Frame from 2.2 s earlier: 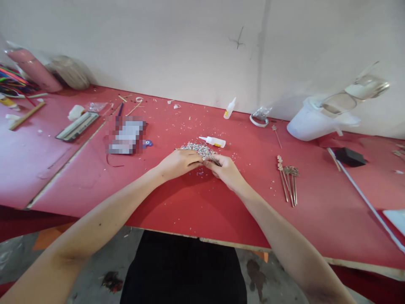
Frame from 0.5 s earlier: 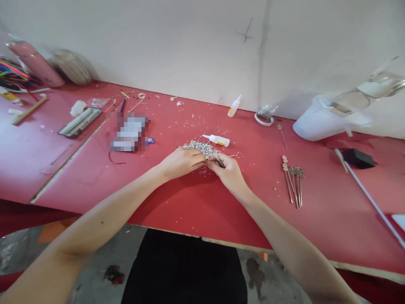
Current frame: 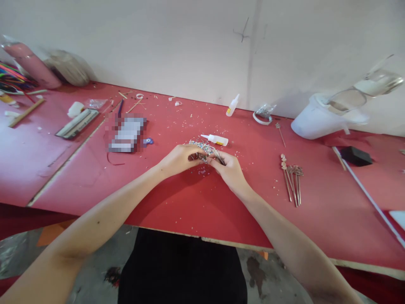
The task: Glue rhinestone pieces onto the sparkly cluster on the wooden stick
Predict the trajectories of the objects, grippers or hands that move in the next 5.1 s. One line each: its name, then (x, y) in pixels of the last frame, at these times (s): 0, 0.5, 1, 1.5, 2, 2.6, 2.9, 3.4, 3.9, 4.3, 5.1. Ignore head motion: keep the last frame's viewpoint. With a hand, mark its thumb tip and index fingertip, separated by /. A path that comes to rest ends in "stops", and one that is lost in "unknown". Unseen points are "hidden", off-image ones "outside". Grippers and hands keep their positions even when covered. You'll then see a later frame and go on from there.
left hand: (204, 161)/(207, 156) (208, 160)/(210, 148) (207, 171)/(216, 155) (206, 164)/(210, 154) stops
right hand: (207, 159)/(209, 162) (213, 156)/(214, 159) (215, 157)/(215, 160) (209, 161)/(211, 162) (209, 161)/(213, 164) (208, 160)/(211, 163) (207, 160)/(210, 162) (208, 162)/(209, 163) (208, 160)/(210, 162) (208, 160)/(210, 161) (223, 158)/(219, 156)

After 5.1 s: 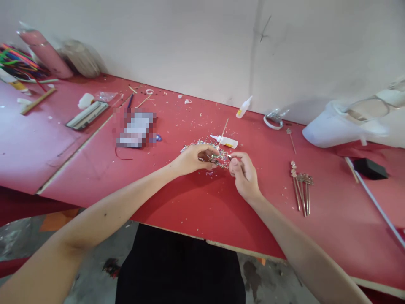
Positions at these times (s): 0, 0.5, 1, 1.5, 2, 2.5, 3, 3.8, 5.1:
metal tweezers: (230, 157) (235, 169) stops
right hand: (233, 160)/(228, 158) (226, 164)/(227, 168) stops

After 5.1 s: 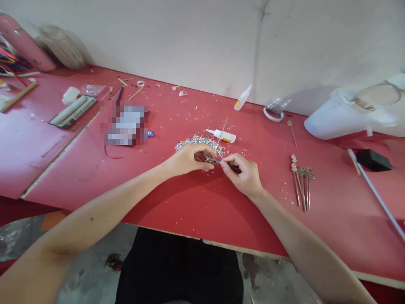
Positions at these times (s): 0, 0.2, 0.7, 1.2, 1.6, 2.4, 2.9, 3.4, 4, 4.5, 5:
sparkly rhinestone cluster on a thin stick: (212, 159) (212, 159) (212, 159) (217, 169) (216, 174) (208, 149) (204, 143) (197, 137) stops
metal tweezers: (232, 166) (233, 166) (233, 165) (259, 146) (253, 149) (253, 151) (255, 149) (246, 155) (235, 158) (244, 154) (228, 165)
left hand: (214, 168)/(216, 159) (214, 168)/(216, 159) (214, 168)/(216, 159) (215, 180)/(219, 169) (213, 184)/(220, 173) (205, 151)/(207, 147) (200, 144)/(202, 140) (193, 135)/(195, 133) (196, 136)/(196, 135) (197, 141)/(198, 133) (196, 137)/(198, 134)
right hand: (223, 164)/(225, 167) (223, 164)/(225, 167) (223, 163)/(225, 167) (252, 144)/(245, 147) (243, 147)/(240, 153) (242, 147)/(240, 151) (247, 145)/(242, 154) (234, 152)/(241, 162) (226, 157)/(235, 168) (234, 151)/(242, 163) (220, 164)/(224, 171)

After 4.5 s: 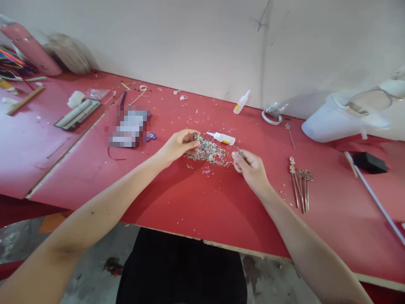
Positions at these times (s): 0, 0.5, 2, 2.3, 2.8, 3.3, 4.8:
sparkly rhinestone cluster on a thin stick: (200, 139) (200, 138) (208, 157) (208, 156) (210, 158) (211, 161) (212, 165)
metal tweezers: (243, 156) (228, 167) (227, 159) (227, 159) hidden hidden hidden
white glue bottle with yellow label: (223, 139) (223, 139) (223, 131) (227, 133) (233, 153) (237, 149) (230, 156)
left hand: (198, 143)/(199, 135) (197, 139)/(199, 136) (205, 158)/(210, 149) (205, 158)/(209, 148) (206, 161)/(211, 151) (208, 164)/(212, 155) (212, 168)/(214, 158)
right hand: (234, 153)/(242, 165) (220, 166)/(224, 173) (225, 136)/(218, 131) (227, 137)/(222, 130) (237, 143)/(235, 153) (241, 143)/(235, 146) (227, 152)/(228, 151)

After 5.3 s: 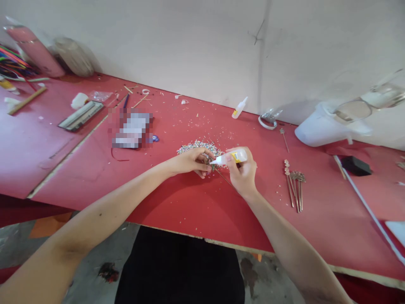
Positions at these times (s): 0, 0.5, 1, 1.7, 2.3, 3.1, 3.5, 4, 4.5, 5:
white glue bottle with yellow label: (230, 158) (231, 158) (231, 158) (233, 158) (232, 158) (232, 158) (232, 158) (242, 156) (231, 147) (243, 141)
right hand: (226, 155)/(228, 153) (227, 155)/(229, 154) (227, 155)/(228, 154) (228, 154)/(230, 154) (229, 155)/(229, 154) (227, 155)/(229, 154) (228, 155)/(229, 154) (244, 149)/(239, 151) (228, 155)/(235, 145) (236, 145)/(245, 138)

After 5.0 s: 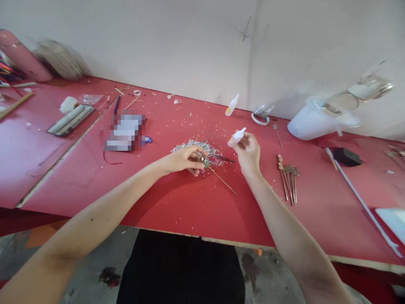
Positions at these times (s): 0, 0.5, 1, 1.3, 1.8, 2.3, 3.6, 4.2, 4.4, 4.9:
sparkly rhinestone cluster on a thin stick: (208, 164) (206, 160) (204, 159) (205, 157) (204, 157) (204, 158) (205, 158) stops
metal tweezers: (221, 158) (221, 158) (218, 158) (219, 157) (225, 155) (220, 164) (221, 168) (223, 168) stops
left hand: (205, 167)/(206, 157) (203, 163)/(204, 154) (202, 164)/(204, 153) (201, 162)/(203, 152) (201, 162)/(201, 151) stops
right hand: (229, 142)/(238, 135) (242, 139)/(256, 125) (209, 159)/(209, 156) (211, 157)/(210, 156) (218, 152)/(213, 151) (211, 163)/(210, 161) (211, 167)/(211, 169) stops

